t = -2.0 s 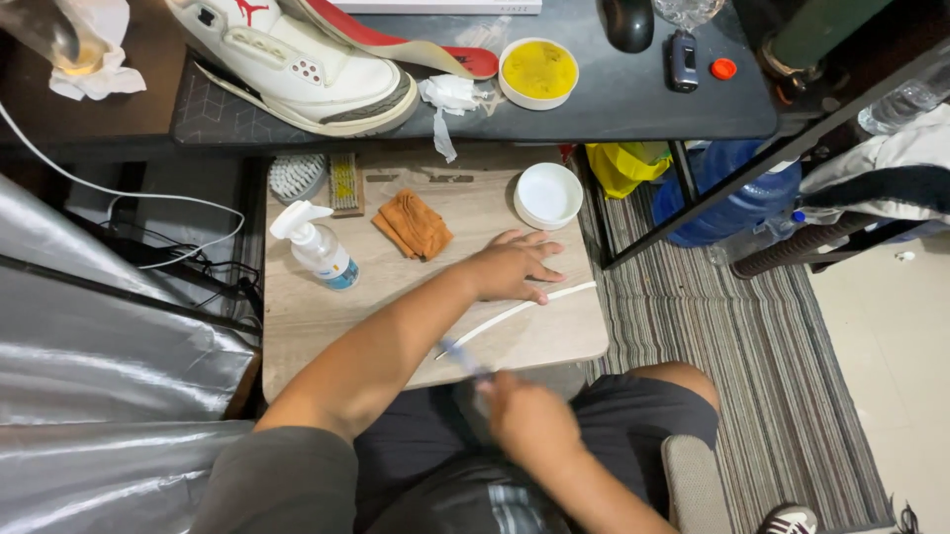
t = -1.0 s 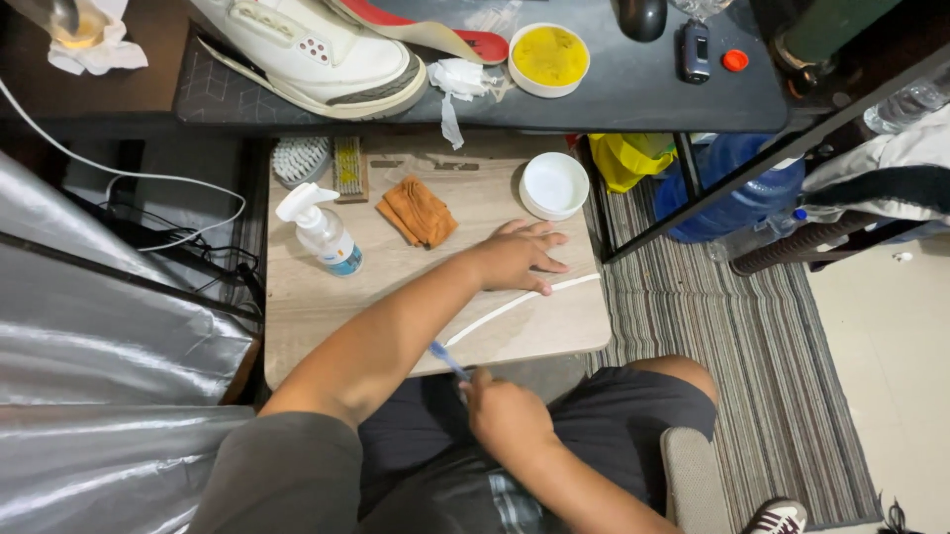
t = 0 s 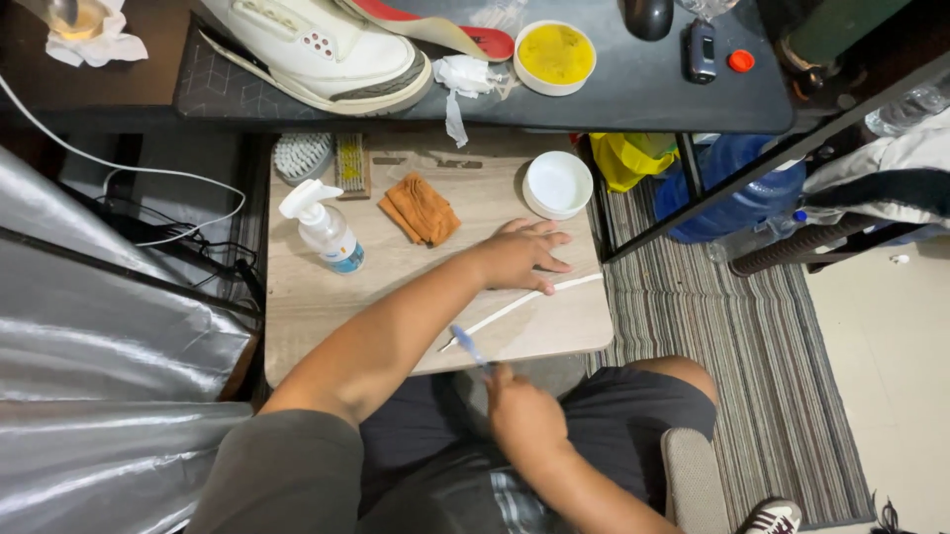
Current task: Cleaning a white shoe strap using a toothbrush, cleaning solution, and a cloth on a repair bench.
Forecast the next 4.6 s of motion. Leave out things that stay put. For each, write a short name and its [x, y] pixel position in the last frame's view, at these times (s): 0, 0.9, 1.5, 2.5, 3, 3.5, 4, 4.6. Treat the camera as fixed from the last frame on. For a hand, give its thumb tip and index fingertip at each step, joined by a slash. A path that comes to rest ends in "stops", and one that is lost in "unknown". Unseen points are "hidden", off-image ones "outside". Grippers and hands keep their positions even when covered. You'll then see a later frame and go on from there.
blue toothbrush: [479, 360] [482, 357] [504, 356] [494, 352] [489, 356] [497, 358] [522, 335] [545, 320]
left hand: [550, 293]/[570, 272] [551, 292]/[570, 270] [551, 293]/[570, 270] [444, 336]/[443, 331] [450, 338]/[437, 337] [448, 345]/[437, 350] stops
right hand: [488, 384]/[505, 377] [490, 381]/[508, 383] [509, 378]/[528, 380] [499, 370]/[519, 376] [495, 375]/[516, 383] [501, 376]/[522, 380] [528, 355]/[548, 363] [551, 340]/[571, 346]

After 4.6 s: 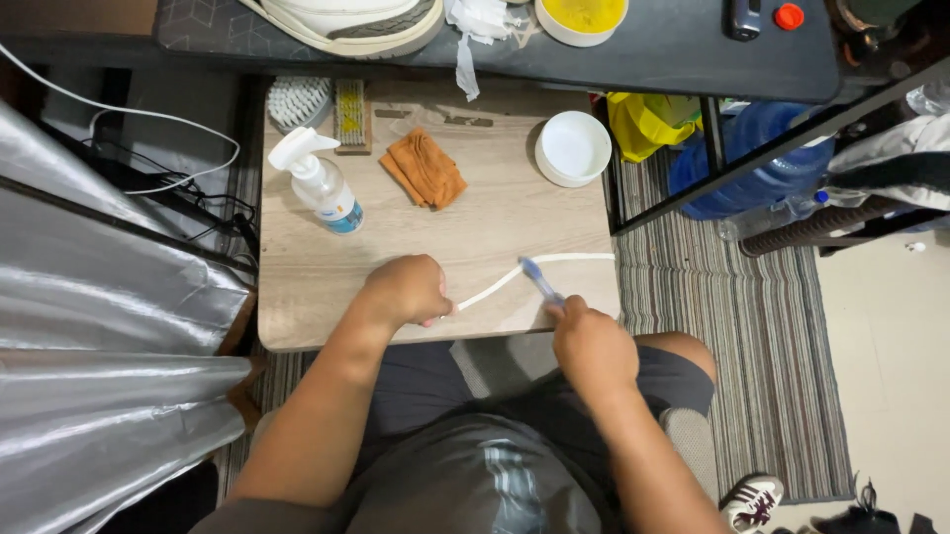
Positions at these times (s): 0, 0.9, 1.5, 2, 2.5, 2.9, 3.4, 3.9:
blue toothbrush: [551, 294] [551, 284] [496, 157] [501, 170] stops
orange cloth: [423, 169] [423, 169] [423, 169] [410, 163] [468, 276] [470, 284] [495, 282] [483, 274]
white shoelace: [527, 263] [528, 259] [511, 279] [538, 264] [529, 265] [538, 266] stops
left hand: [448, 313]/[438, 318] [447, 313]/[437, 319] [451, 309]/[438, 305] [451, 310]/[438, 313] [450, 308]/[436, 321] [511, 298]/[500, 250] [507, 312]/[485, 259] [496, 305]/[490, 269]
right hand: [555, 315]/[575, 322] [555, 301]/[576, 311] [511, 188]/[511, 173] [420, 195]/[417, 182] [466, 325]/[467, 285] [479, 332]/[485, 278] [511, 310]/[504, 295] [509, 302]/[498, 291]

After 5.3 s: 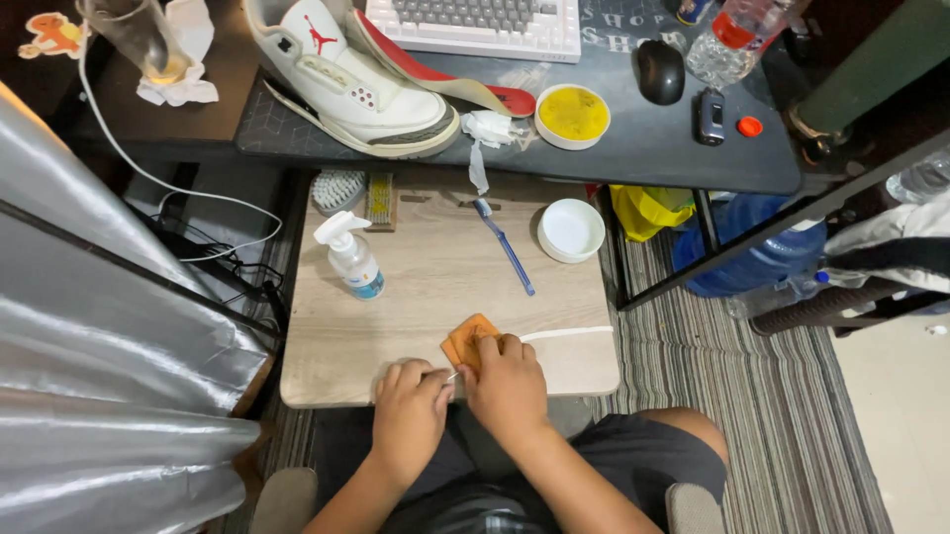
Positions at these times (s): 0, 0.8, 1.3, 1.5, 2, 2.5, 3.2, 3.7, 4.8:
orange cloth: [469, 343] [503, 365] [506, 371] [496, 385] [484, 392] [472, 398] [529, 365] [518, 363] [467, 353]
white shoelace: [534, 335] [569, 340] [540, 348] [542, 350] [541, 352] [542, 352] [538, 328] [539, 332] [543, 346]
left hand: [450, 390]/[449, 374] [457, 386]/[447, 377] [450, 382]/[446, 373] [449, 384]/[444, 373] [454, 388]/[449, 379] [462, 391]/[454, 396] [469, 334]/[469, 352] [475, 332]/[472, 349] [455, 362]/[450, 366]
right hand: [465, 369]/[486, 351] [525, 374]/[523, 335] [504, 385]/[521, 364] [504, 399]/[505, 378] [471, 391]/[476, 388] [473, 389]/[478, 386] [513, 393]/[543, 353] [456, 372]/[462, 340] [473, 389]/[471, 373]

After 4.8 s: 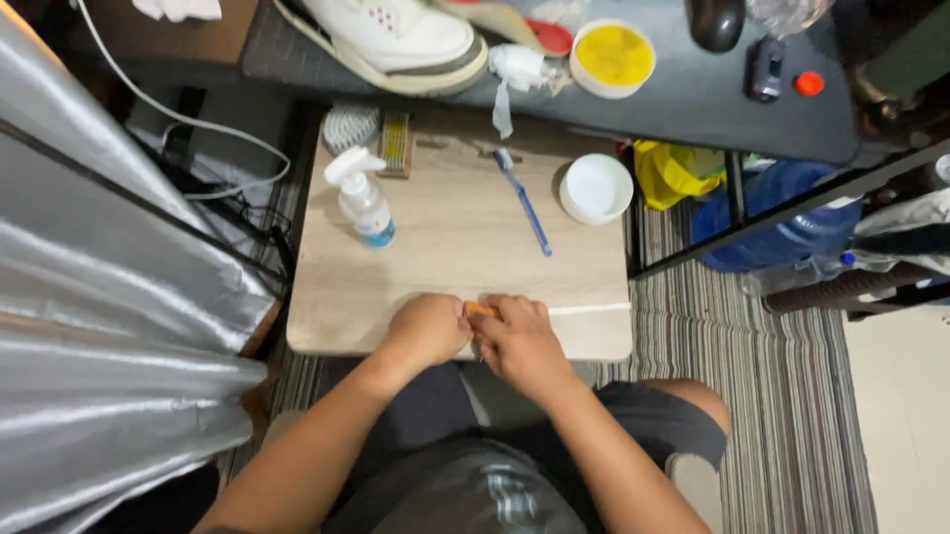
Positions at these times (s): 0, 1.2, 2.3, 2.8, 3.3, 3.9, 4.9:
orange cloth: [478, 311] [476, 316] [579, 325] [476, 317] [473, 322] [473, 323] [482, 323]
white shoelace: [558, 310] [555, 320] [537, 323] [556, 321] stops
right hand: [482, 348]/[480, 332] [475, 350]/[469, 327] [576, 328]/[575, 313] [475, 328]/[474, 315] [467, 328]/[474, 319] [467, 330]/[473, 319] [472, 327]/[476, 311]

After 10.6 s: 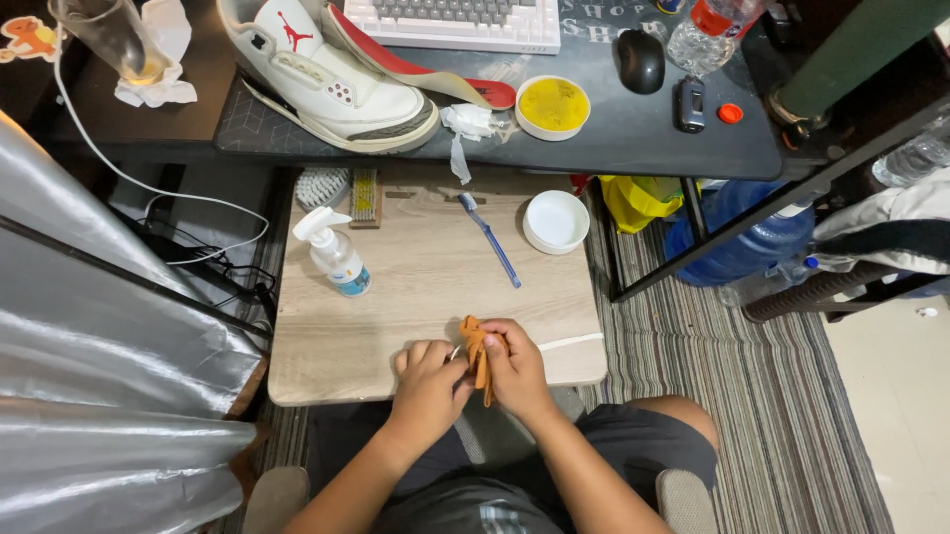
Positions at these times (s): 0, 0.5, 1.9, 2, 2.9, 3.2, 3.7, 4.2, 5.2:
orange cloth: [477, 356] [490, 357] [494, 348] [464, 364] [497, 367] [442, 379] [452, 367] [482, 363] [505, 368]
white shoelace: [548, 346] [562, 343] [474, 358] [536, 347] [482, 363] [516, 359] [521, 352] [541, 351] [484, 364]
left hand: [472, 382]/[466, 373] [462, 371]/[467, 333] [445, 365]/[440, 368] [442, 364]/[438, 364] [437, 365]/[436, 369] [426, 367]/[436, 372] [425, 361]/[435, 368] [441, 362]/[436, 370] [434, 368]/[435, 368]
right hand: [490, 336]/[481, 328] [505, 328]/[497, 325] [482, 360]/[473, 337] [460, 373]/[450, 358] [503, 371]/[500, 362] [450, 391]/[433, 366] [454, 374]/[457, 370] [487, 373]/[488, 366] [497, 368]/[504, 353]

